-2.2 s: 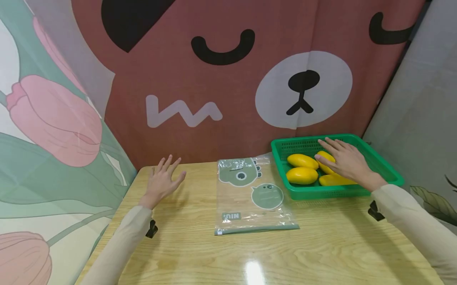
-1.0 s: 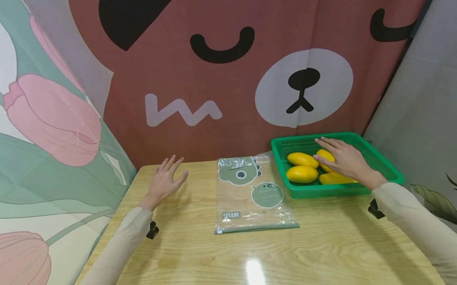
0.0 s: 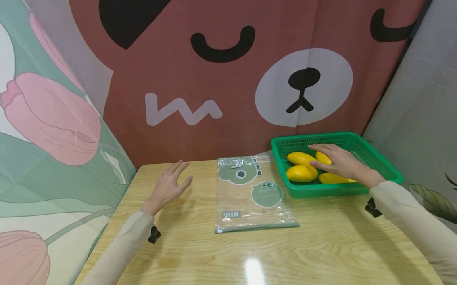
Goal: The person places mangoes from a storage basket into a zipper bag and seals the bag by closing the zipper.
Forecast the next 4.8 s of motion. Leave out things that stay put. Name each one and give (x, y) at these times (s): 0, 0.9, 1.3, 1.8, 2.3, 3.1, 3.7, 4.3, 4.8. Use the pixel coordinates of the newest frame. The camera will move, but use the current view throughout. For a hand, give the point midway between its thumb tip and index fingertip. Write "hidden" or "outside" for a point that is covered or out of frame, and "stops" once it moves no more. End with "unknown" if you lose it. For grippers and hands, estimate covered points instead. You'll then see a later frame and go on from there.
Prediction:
right hand: (314, 156) (312, 160) (309, 162) (307, 164) (304, 166) (304, 168) stops

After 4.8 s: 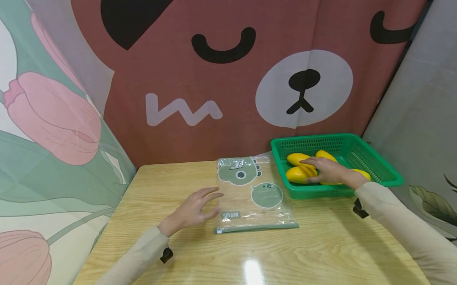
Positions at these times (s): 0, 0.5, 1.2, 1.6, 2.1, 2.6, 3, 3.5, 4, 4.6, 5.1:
left hand: (223, 203) (225, 205) (227, 208) (229, 212) (233, 217) (234, 220) (233, 223) (234, 226) (235, 231) (234, 234) (233, 235)

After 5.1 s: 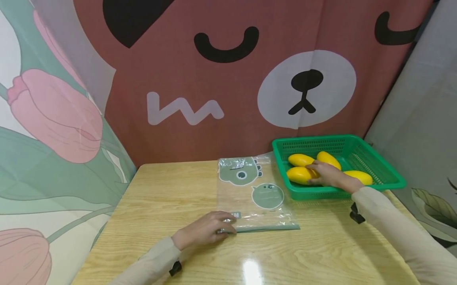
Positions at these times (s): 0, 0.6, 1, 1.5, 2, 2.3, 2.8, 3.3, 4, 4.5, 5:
left hand: (234, 236) (235, 234) (235, 230) (235, 230) (233, 228) (233, 227) (233, 220) (232, 216) (233, 212) stops

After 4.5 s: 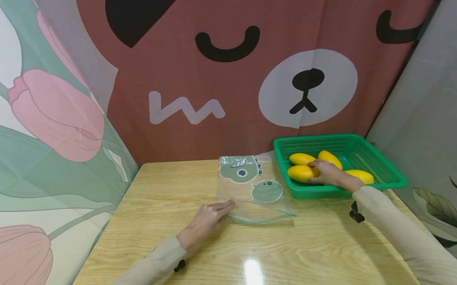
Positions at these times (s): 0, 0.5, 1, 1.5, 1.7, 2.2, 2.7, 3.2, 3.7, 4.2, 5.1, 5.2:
yellow mango: (303, 173) (303, 173) (303, 171) (303, 169) (304, 168) (305, 166) (306, 166) (307, 163) (308, 162) stops
right hand: (309, 174) (310, 173) (310, 171) (310, 169) (311, 168) (312, 167) (314, 166) (315, 164) (317, 162) stops

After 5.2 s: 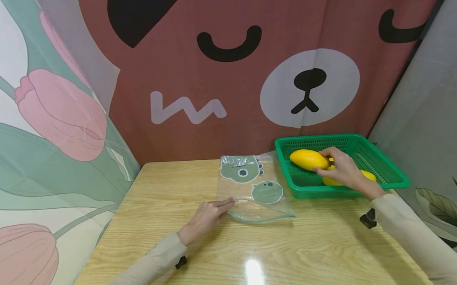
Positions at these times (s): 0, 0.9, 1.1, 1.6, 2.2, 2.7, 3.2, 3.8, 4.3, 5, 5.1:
yellow mango: (309, 160) (307, 162) (307, 163) (302, 165) (298, 169) (295, 171) (293, 174) (288, 179) (285, 182) (281, 187) (280, 187)
right hand: (319, 162) (318, 164) (317, 165) (313, 168) (309, 171) (306, 174) (304, 177) (300, 181) (297, 185) (292, 190) (291, 190)

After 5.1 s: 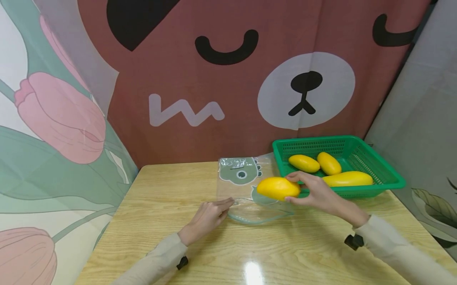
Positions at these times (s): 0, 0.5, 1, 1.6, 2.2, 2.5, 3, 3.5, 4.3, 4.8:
yellow mango: (278, 188) (276, 194) (273, 197) (269, 202) (266, 207) (265, 209) (263, 211) (260, 215) (257, 216) (256, 217)
right hand: (289, 191) (287, 197) (283, 201) (279, 205) (275, 210) (273, 212) (271, 217) (265, 221) (261, 222) (260, 223)

